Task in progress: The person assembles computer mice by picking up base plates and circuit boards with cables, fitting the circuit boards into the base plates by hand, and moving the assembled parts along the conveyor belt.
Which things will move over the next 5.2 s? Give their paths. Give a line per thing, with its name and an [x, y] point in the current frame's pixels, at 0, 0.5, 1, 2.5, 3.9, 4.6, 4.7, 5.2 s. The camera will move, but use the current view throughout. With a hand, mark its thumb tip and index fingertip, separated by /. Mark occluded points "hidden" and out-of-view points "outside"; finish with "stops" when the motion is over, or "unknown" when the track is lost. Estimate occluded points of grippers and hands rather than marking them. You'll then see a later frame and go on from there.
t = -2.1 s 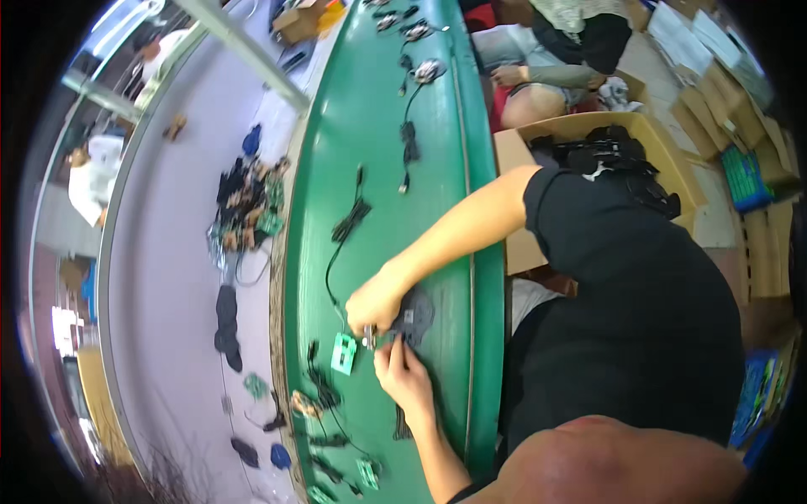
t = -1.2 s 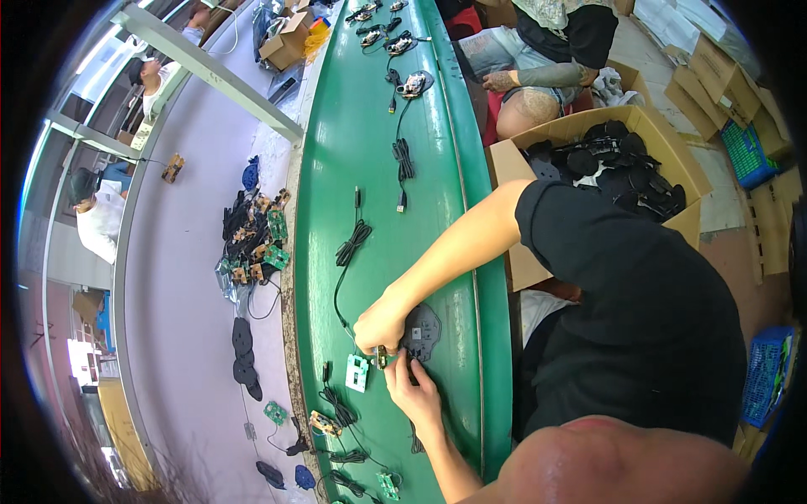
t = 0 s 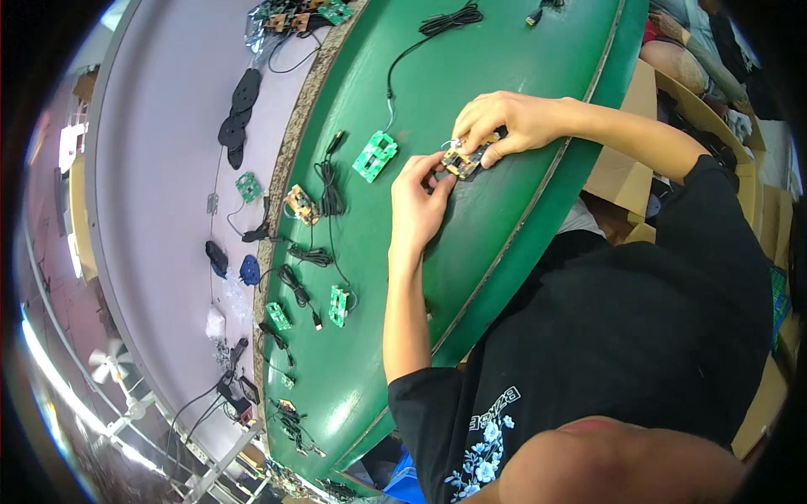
black mouse base plate: [472, 159] [479, 178] [480, 172] [505, 172] [505, 178] [508, 171] [508, 173] [514, 152]
mouse circuit board with cable: [462, 160] [476, 184] [485, 171] [494, 168] [499, 171] [496, 171] [497, 171] [502, 151]
left hand: [449, 179]/[443, 154] [461, 185]/[456, 160] [479, 181]/[457, 156] [482, 183]/[462, 159] [477, 190]/[464, 166] [486, 180]/[468, 156] [483, 183]/[467, 161] [496, 170]/[478, 148]
right hand: [491, 169]/[469, 154] [503, 178]/[482, 169] [490, 177]/[476, 167] [511, 160]/[491, 143] [503, 165]/[492, 156] [490, 153]/[494, 140] [487, 153]/[492, 138] [521, 147]/[500, 132]

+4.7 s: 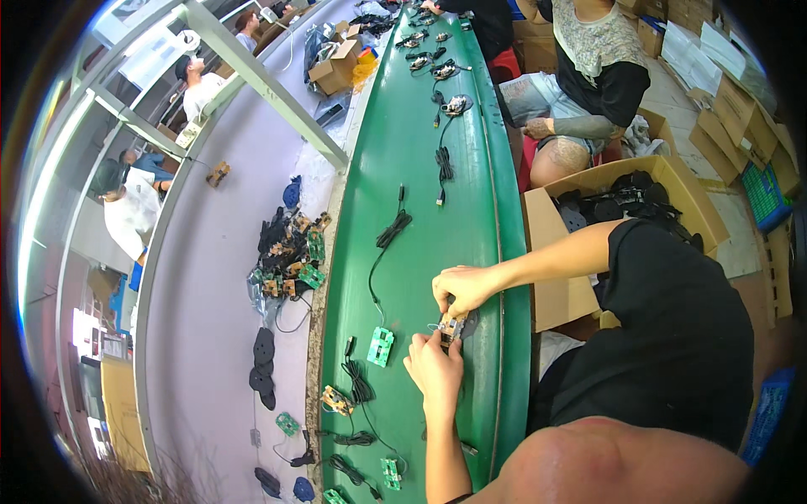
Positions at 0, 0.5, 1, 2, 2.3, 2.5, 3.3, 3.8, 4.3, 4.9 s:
black mouse base plate: [460, 325] [461, 309] [463, 304] [479, 188] stops
mouse circuit board with cable: [450, 328] [452, 313] [454, 312] [474, 191] stops
black mouse base plate: [264, 346] [264, 346] [264, 346] [270, 335] [325, 377] [396, 420] [419, 421] [417, 431] [417, 425] [442, 417]
small clear plastic lens: hidden hidden hidden hidden hidden hidden hidden [329, 464] [451, 422] [448, 396]
left hand: [456, 342]/[438, 333] [458, 329]/[439, 320] [460, 326]/[442, 317] [421, 428]/[396, 425] [414, 427]/[390, 425] [396, 440]/[378, 437] [277, 416]/[274, 414] [333, 466]/[321, 458] [461, 420]/[436, 408] [452, 431]/[420, 423]
right hand: [449, 321]/[448, 309] [467, 304]/[449, 302] [462, 306]/[446, 297] [279, 326]/[273, 325] [268, 341]/[264, 344] [403, 402]/[400, 402] [451, 431]/[436, 429] [451, 434]/[426, 428] [470, 419]/[450, 416] [465, 385]/[463, 382]

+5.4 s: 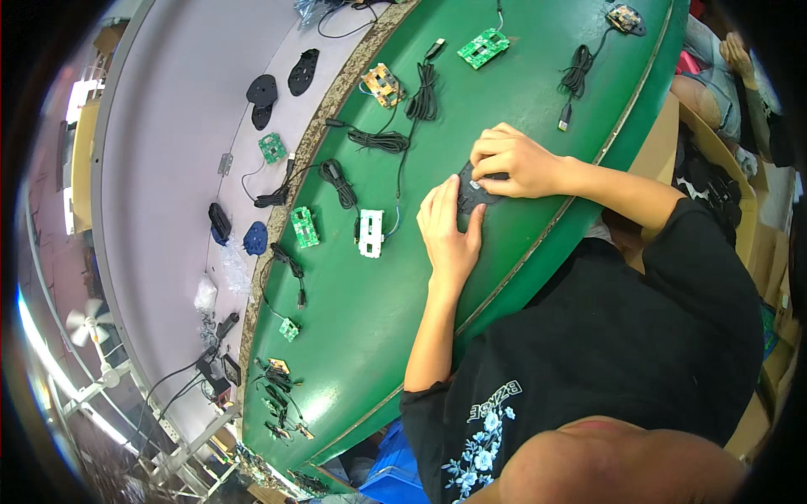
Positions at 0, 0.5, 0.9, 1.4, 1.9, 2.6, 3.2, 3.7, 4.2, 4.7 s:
mouse circuit board with cable: [483, 48] [483, 48] [285, 0] [522, 230] [520, 253] [478, 166] [462, 146] [446, 154] stops
left hand: [481, 206]/[456, 175] [481, 205]/[458, 174] [442, 199]/[379, 179] [464, 261]/[470, 250] [455, 246]/[453, 240] [450, 211]/[448, 205] [447, 209]/[450, 193] [436, 224]/[438, 196] [434, 190]/[436, 183] [453, 188]/[458, 172]
right hand: [484, 185]/[481, 178] [486, 63]/[456, 20] [309, 56]/outside [534, 259]/[526, 229] [542, 260]/[503, 247] [475, 200]/[468, 177] [452, 167]/[451, 150] [435, 174]/[437, 157] [436, 169]/[436, 155] [452, 155]/[447, 149]

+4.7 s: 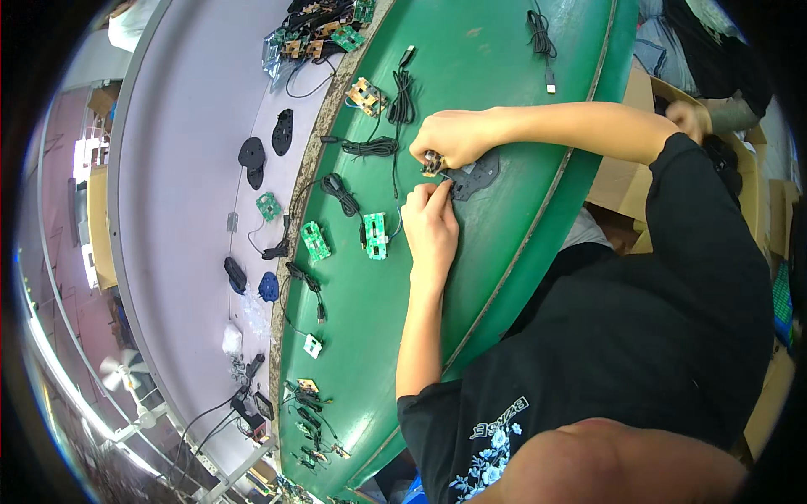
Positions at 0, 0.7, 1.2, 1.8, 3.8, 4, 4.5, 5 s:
black mouse base plate: [473, 175] [473, 175] [473, 175] hidden [492, 172] [494, 171] [496, 162] [541, 44]
mouse circuit board with cable: [432, 163] [432, 167] [453, 185] [454, 181] [479, 172] [483, 173] [484, 163] [534, 42]
black mouse base plate: [282, 132] [282, 132] [282, 132] [282, 132] [282, 132] [282, 132] [282, 132] [268, 154]
left hand: [446, 196]/[447, 181] [440, 196]/[436, 183] [444, 200]/[440, 178] [465, 197]/[446, 174] [484, 193]/[465, 176] [487, 193]/[467, 176] [489, 190]/[471, 173] [284, 148]/[264, 144]
right hand: [440, 165]/[434, 161] [440, 183]/[427, 162] [474, 201]/[457, 187] [470, 193]/[460, 183] [502, 167]/[483, 157] [495, 164]/[487, 155] [493, 160]/[471, 136] [545, 99]/[532, 77]

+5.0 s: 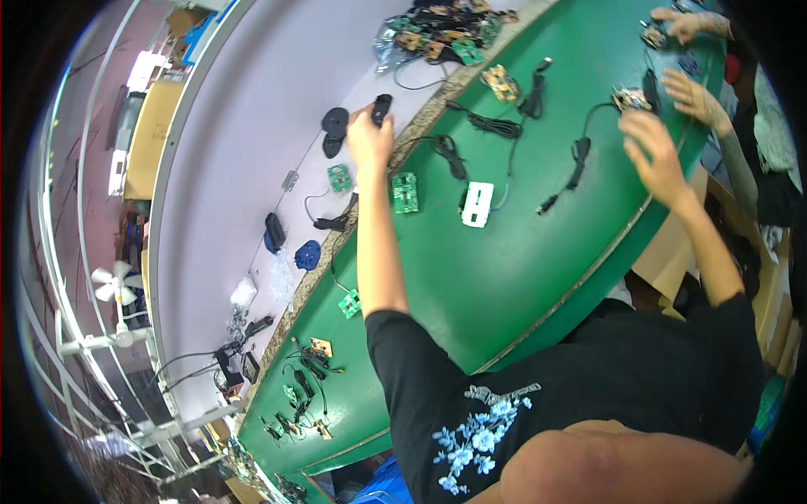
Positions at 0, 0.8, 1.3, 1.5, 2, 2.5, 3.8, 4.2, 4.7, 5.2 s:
black mouse base plate: [636, 102] [617, 82] [617, 82] [617, 82] [617, 82] [617, 82] [617, 82] [617, 82] hidden hidden
mouse circuit board with cable: [630, 100] [612, 80] [612, 80] [612, 80] [612, 80] [612, 80] [612, 80] [612, 80] hidden hidden
black mouse base plate: [381, 110] [502, 275] [511, 276] [502, 274] [499, 262] [505, 279] [517, 266] stops
mouse circuit board with cable: [477, 204] [477, 204] [477, 204] [477, 204] [477, 204] [477, 204] [328, 289] [522, 308] [508, 235] [509, 238]
small clear plastic lens: hidden hidden hidden hidden [499, 271] [511, 268] [518, 256] stops
left hand: [391, 113]/[372, 103] [397, 252]/[369, 244] [292, 224]/[292, 224] [281, 233]/[279, 230] [498, 281]/[496, 270] [506, 292]/[487, 260] [392, 312]/[340, 306] [471, 306]/[473, 292] [484, 282]/[481, 274] [485, 289]/[490, 276]
right hand: [629, 145]/[624, 125] [502, 265]/[486, 261] [528, 294]/[513, 270] [526, 283]/[509, 266] [512, 279]/[503, 264] [520, 273]/[516, 267] [341, 291]/[311, 261] [515, 310]/[518, 294] [493, 242]/[493, 223] [494, 245]/[491, 225]

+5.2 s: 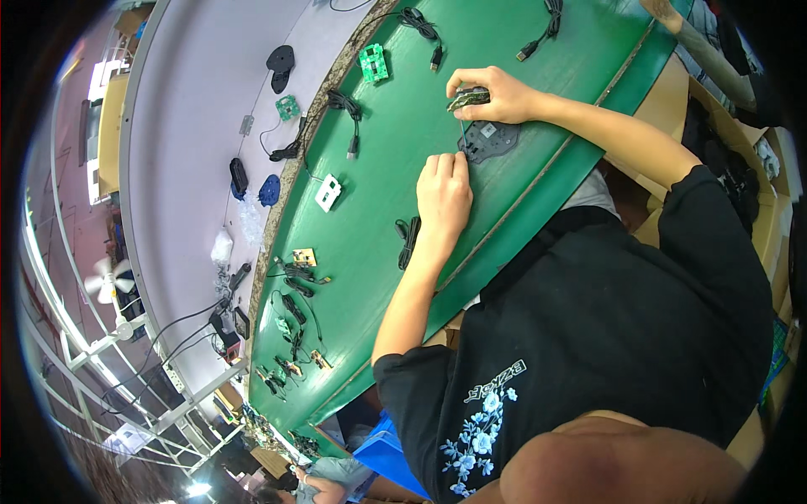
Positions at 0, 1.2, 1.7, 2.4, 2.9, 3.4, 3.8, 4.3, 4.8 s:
black mouse base plate: [488, 139] [488, 139] [488, 139] [488, 137] [503, 122] [507, 122] [506, 118] [505, 114] [502, 109]
mouse circuit board with cable: [469, 98] [450, 119] [471, 110] [477, 127] [490, 112] [491, 107] stops
left hand: [459, 167]/[461, 152] [468, 151]/[468, 136] [469, 152]/[467, 128] [471, 152]/[471, 129] [494, 147]/[473, 122] [494, 148]/[477, 123] [494, 148]/[477, 123] [496, 141]/[479, 120] [493, 136]/[475, 116]
right hand: [458, 116]/[452, 98] [457, 126]/[452, 117] [478, 125]/[469, 117] [506, 138]/[490, 131] [516, 117]/[488, 101] [516, 120]/[499, 110] [508, 110]/[503, 108] [505, 110]/[504, 102] [514, 106]/[497, 101]

